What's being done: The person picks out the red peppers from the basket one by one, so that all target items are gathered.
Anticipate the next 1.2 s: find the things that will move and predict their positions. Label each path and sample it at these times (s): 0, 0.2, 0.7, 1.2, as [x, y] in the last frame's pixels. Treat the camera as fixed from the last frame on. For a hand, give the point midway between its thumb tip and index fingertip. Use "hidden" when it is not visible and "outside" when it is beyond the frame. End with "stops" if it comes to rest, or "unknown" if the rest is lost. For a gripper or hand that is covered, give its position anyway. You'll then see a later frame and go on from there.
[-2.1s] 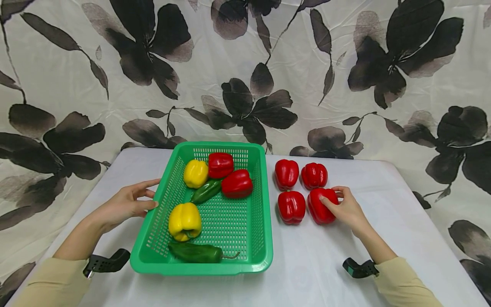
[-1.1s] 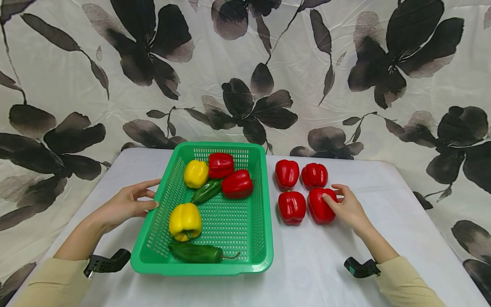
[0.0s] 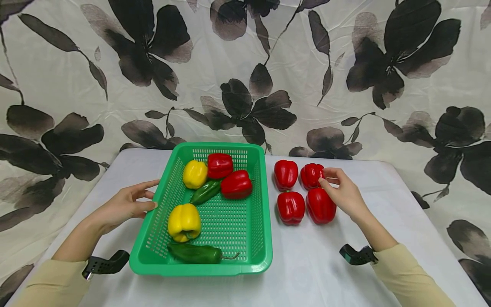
right hand: [310, 176] [305, 172] [288, 162] [264, 154]

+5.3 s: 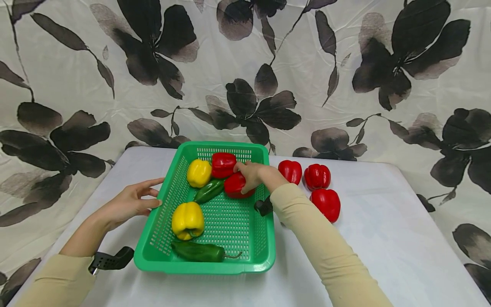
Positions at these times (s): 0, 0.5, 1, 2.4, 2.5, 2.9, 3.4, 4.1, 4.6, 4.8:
long red bell pepper: [239, 185] [239, 185] hidden [238, 183] [240, 184] [248, 184] [262, 186] [284, 191] [296, 204] [299, 210]

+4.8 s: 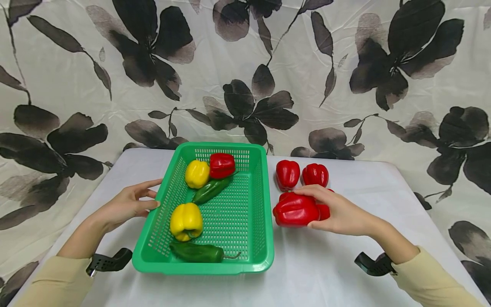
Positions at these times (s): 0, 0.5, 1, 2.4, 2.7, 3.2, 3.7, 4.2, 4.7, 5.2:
long red bell pepper: [296, 211] [302, 226] [302, 239] [299, 248] stops
right hand: [289, 210] [296, 224] [295, 236] [290, 245] [290, 245] [286, 244] [289, 239] [288, 238] stops

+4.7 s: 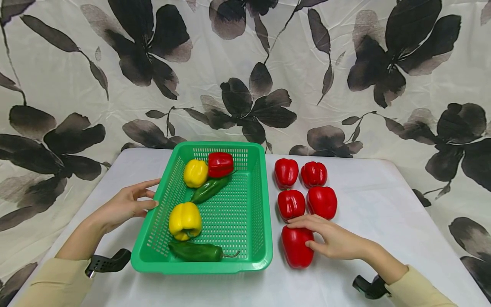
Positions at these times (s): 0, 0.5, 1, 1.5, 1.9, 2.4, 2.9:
right hand: [285, 236] [284, 235] [286, 220] [274, 205] [262, 191] [246, 178] [232, 167]

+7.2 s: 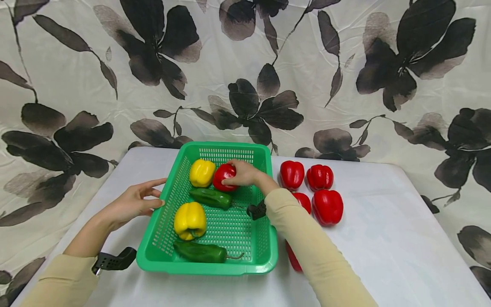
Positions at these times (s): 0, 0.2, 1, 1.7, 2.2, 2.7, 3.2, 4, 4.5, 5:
red bell pepper: [226, 177] [227, 175] [232, 163] [245, 167] [260, 170] [288, 172] [312, 185] [337, 212] [349, 233] [346, 246]

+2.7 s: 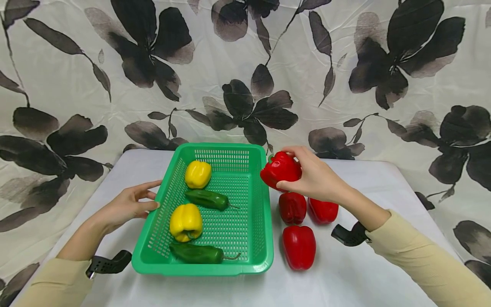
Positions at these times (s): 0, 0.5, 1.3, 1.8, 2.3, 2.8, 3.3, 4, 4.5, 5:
red bell pepper: [282, 171] [306, 184] [331, 211] [343, 231] [342, 244] [337, 246] [336, 246] [331, 244] [332, 245] [335, 246]
right hand: [269, 169] [295, 183] [319, 208] [330, 224] [329, 235] [325, 237] [322, 238] [321, 236] [323, 238] [325, 238]

